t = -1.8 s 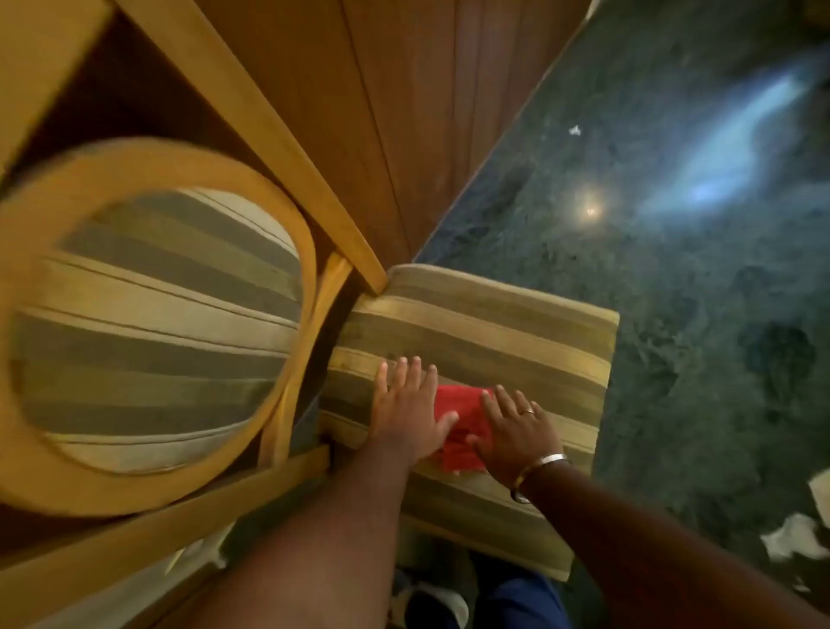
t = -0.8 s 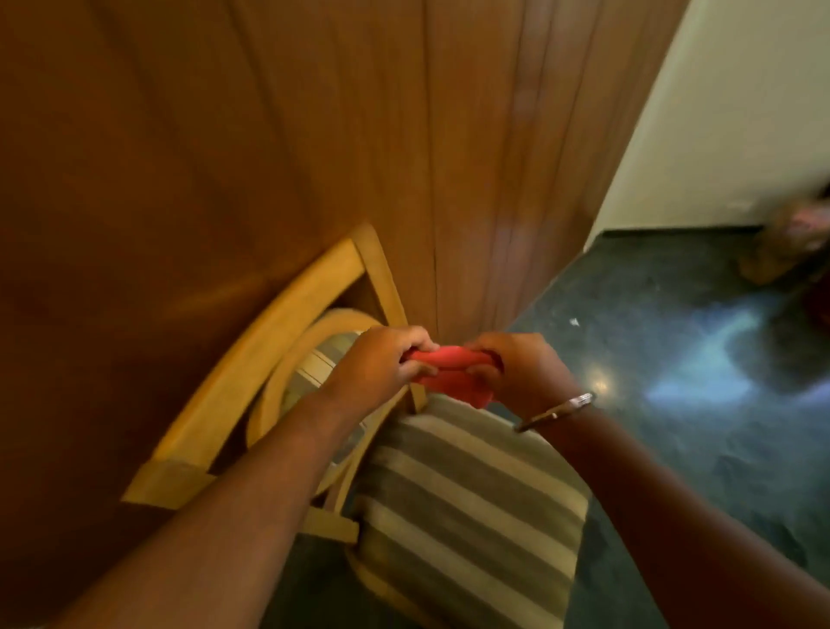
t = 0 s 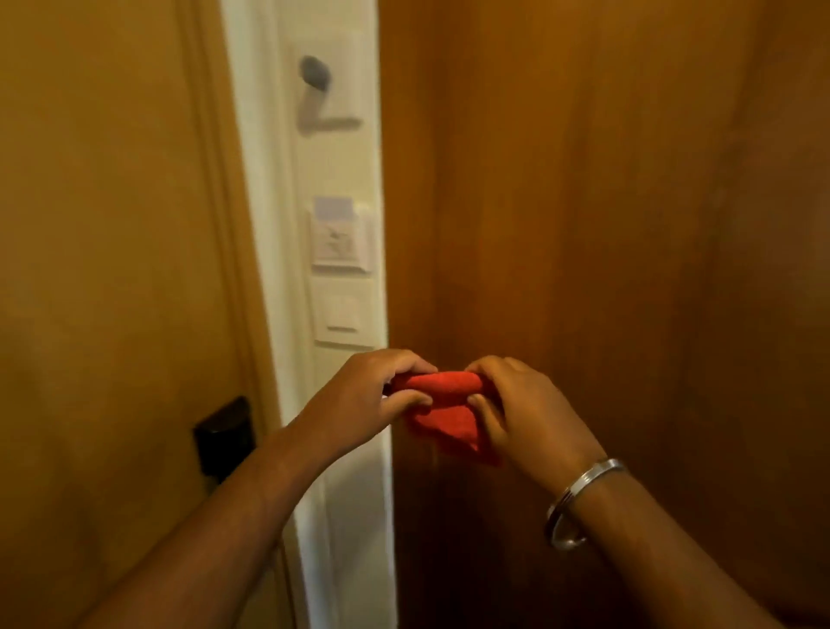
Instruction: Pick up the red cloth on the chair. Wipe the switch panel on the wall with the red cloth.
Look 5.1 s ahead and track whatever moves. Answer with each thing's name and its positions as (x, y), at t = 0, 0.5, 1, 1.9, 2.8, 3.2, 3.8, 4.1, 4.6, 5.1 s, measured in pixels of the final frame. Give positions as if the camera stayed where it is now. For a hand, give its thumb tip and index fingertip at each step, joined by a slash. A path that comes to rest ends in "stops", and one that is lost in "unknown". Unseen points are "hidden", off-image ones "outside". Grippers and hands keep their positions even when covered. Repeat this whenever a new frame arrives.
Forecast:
red cloth: (449, 409) (325, 267) (330, 268) (333, 279) (342, 286) (351, 262) (365, 277) (372, 294) (337, 298) (341, 301)
left hand: (434, 396)/(440, 377) (306, 234)/(305, 212) (339, 294)/(310, 248) (355, 318)/(315, 257) stops
right hand: (467, 394)/(460, 376) (349, 238)/(344, 206) (355, 290)/(310, 243) (370, 298)/(330, 258) (393, 300)/(340, 267) (389, 283)/(349, 236) (389, 293)/(362, 251) (397, 313)/(370, 275) (378, 316)/(341, 279) (386, 323)/(342, 283)

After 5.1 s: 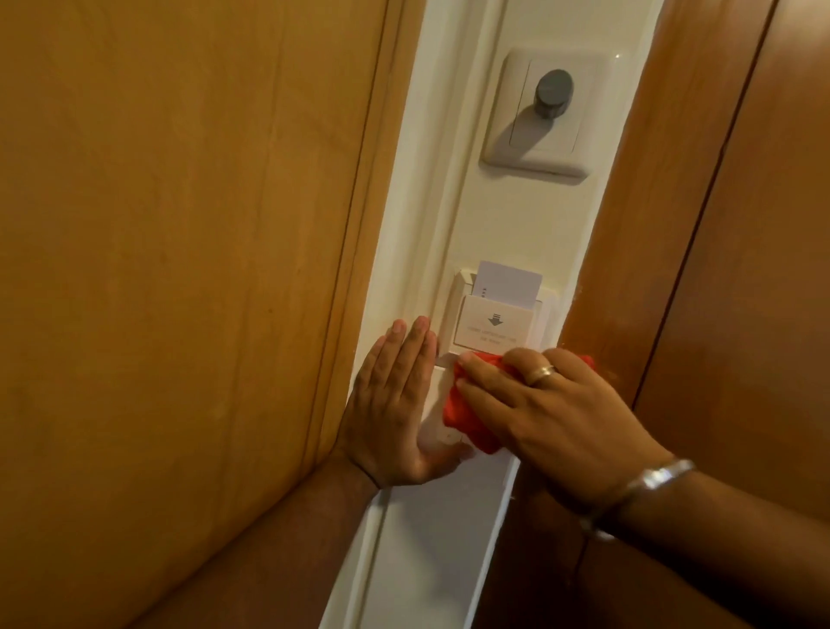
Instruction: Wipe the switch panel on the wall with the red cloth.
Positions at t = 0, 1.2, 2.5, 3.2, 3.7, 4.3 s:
red cloth: (472, 410) (474, 371) (454, 347) (531, 392) (525, 395) (429, 329)
left hand: (480, 432)/(428, 329) (478, 433)/(429, 328) (478, 431)/(429, 331) (477, 431)/(431, 330) (494, 455)/(415, 351) (529, 494)/(410, 428)
right hand: (530, 457)/(475, 381) (526, 408)/(477, 336) (500, 405)/(447, 340) (563, 426)/(526, 362) (546, 439)/(517, 368) (434, 336)/(423, 303)

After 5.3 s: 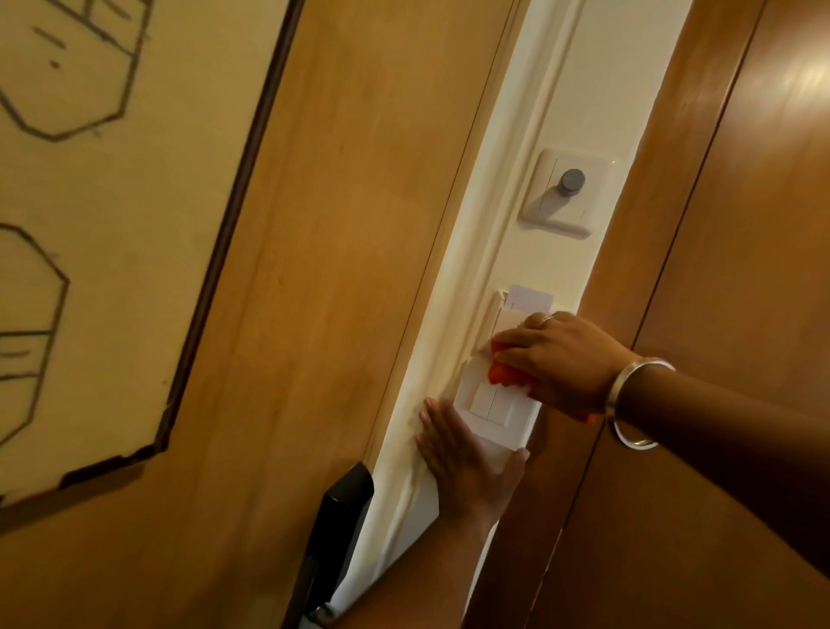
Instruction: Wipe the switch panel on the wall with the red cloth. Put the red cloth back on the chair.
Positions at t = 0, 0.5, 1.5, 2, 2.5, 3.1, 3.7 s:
red cloth: (508, 370) (528, 348) (507, 334) (530, 377) (556, 403) (810, 486) outside
left hand: (532, 448)/(445, 398) (516, 420)/(476, 312) (514, 414)/(482, 305) (513, 415)/(477, 310) (504, 407)/(478, 312) (803, 416)/(805, 424) outside
right hand: (523, 392)/(492, 362) (537, 378)/(521, 326) (517, 359)/(504, 319) (550, 405)/(518, 362) (569, 433)/(539, 388) outside outside

